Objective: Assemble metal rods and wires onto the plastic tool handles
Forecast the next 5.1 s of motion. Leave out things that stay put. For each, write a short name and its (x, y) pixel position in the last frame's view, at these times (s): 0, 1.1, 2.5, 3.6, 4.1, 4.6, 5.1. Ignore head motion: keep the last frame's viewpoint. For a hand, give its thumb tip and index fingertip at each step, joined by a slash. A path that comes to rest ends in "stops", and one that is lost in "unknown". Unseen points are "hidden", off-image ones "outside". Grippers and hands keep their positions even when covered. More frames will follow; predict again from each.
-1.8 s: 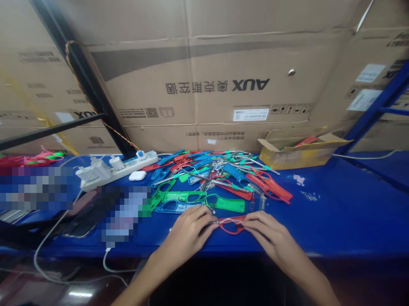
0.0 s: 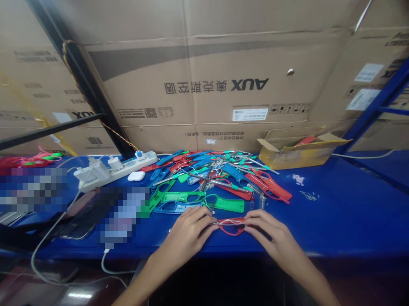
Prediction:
metal rod with green collar and wire: (215, 224) (216, 225) (215, 225) (217, 224) (215, 224) (217, 225) (174, 228)
left hand: (218, 226)/(219, 225) (218, 227)/(219, 225) (219, 228)/(219, 227) (219, 228)/(219, 227) (218, 227)/(219, 226) (218, 227)/(217, 228) (223, 230)/(227, 218)
right hand: (247, 227)/(242, 228) (251, 229)/(245, 231) (249, 229)/(244, 230) (250, 227)/(243, 229) (261, 229)/(241, 228) (257, 227)/(236, 226) (247, 229)/(243, 231)

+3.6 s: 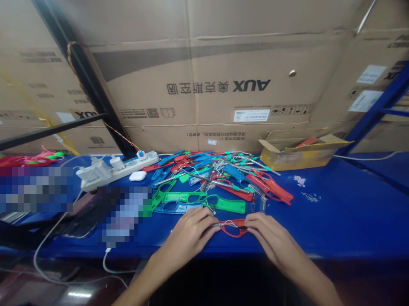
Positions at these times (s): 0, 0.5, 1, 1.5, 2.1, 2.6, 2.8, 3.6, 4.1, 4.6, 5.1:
red plastic handle shell: (236, 226) (236, 226) (234, 226) (238, 227) (242, 230) (243, 229) (245, 228) stops
metal rod with green collar and wire: (217, 224) (216, 225) (218, 225) (175, 228) (186, 219) (188, 220) (188, 220) (191, 219) stops
left hand: (219, 228)/(220, 227) (219, 227)/(219, 227) (219, 228)/(218, 228) (223, 230)/(228, 219) (243, 229)/(240, 228) (245, 229)/(241, 228) (245, 230)/(241, 229) (245, 228)/(244, 231) (247, 226)/(245, 231) (247, 226)/(245, 231) (242, 229)/(245, 232)
right hand: (251, 228)/(243, 229) (262, 230)/(242, 228) (258, 228)/(237, 227) (248, 229)/(243, 232) (248, 230)/(246, 233) (250, 229)/(247, 229) (253, 229)/(248, 230) stops

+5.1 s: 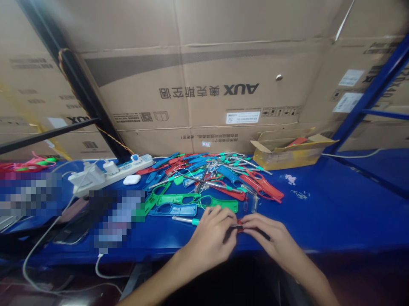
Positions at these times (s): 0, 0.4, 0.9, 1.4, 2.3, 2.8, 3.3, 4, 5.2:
right hand: (246, 230)/(242, 234) (245, 225)/(242, 229) (246, 222)/(242, 227) (245, 224)/(241, 230) (243, 228)/(240, 234) (244, 226)/(240, 230) (245, 230)/(239, 227) (244, 228)/(240, 229) (248, 231)/(235, 226)

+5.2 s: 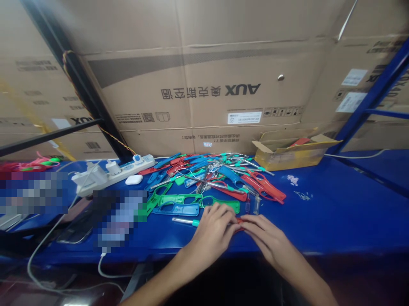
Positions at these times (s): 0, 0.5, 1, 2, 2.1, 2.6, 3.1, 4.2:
red plastic handle shell: (238, 224) (232, 224) (232, 224) (231, 227) (231, 226) (231, 228) stops
metal rod with green collar and wire: (186, 221) (206, 225) (209, 221) (210, 224) (209, 223) (177, 221) (179, 224) (179, 220)
left hand: (239, 225)/(238, 225) (207, 228)/(210, 225) (209, 222)/(212, 221) (211, 225)/(212, 225) (212, 225)/(213, 225) (224, 225)/(225, 222) (226, 216)/(228, 216) (226, 221)/(227, 228)
right hand: (249, 232)/(237, 227) (244, 228)/(237, 225) (244, 228)/(237, 228) (240, 226)/(237, 230) (239, 226)/(237, 231) (239, 226)/(237, 233) (239, 228)/(236, 230) (240, 231)/(237, 236)

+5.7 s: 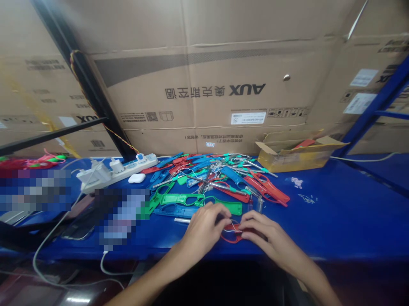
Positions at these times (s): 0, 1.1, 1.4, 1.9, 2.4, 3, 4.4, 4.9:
metal rod with green collar and wire: (183, 220) (172, 226) (170, 226) (172, 226) (175, 229) (177, 228) (181, 228) (182, 228)
left hand: (227, 219)/(230, 219) (212, 227)/(217, 229) (209, 226)/(214, 229) (210, 225)/(214, 226) (225, 227)/(229, 220) (228, 224)/(230, 227) stops
right hand: (242, 232)/(238, 235) (242, 237)/(233, 231) (242, 236)/(233, 231) (242, 238)/(233, 231) (244, 237)/(233, 232) (243, 237)/(233, 231) (240, 239)/(232, 235) (239, 238)/(230, 234)

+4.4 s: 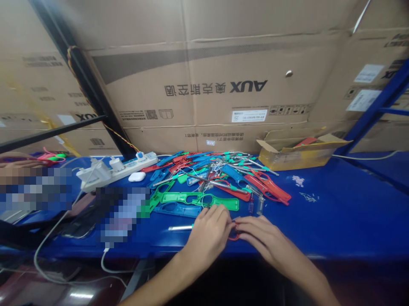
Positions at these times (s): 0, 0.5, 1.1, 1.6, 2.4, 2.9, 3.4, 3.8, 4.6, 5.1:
left hand: (230, 221)/(229, 225) (231, 221)/(231, 223) (227, 230)/(232, 226) (224, 227)/(224, 226) (222, 227)/(222, 228) (224, 227)/(226, 225) (224, 226)/(226, 226) (221, 230)/(227, 226) (231, 245)/(231, 227) (228, 242)/(229, 224)
right hand: (241, 237)/(233, 234) (240, 236)/(230, 232) (241, 237)/(232, 229) (240, 237)/(229, 226) (242, 236)/(227, 225) (243, 236)/(228, 227) stops

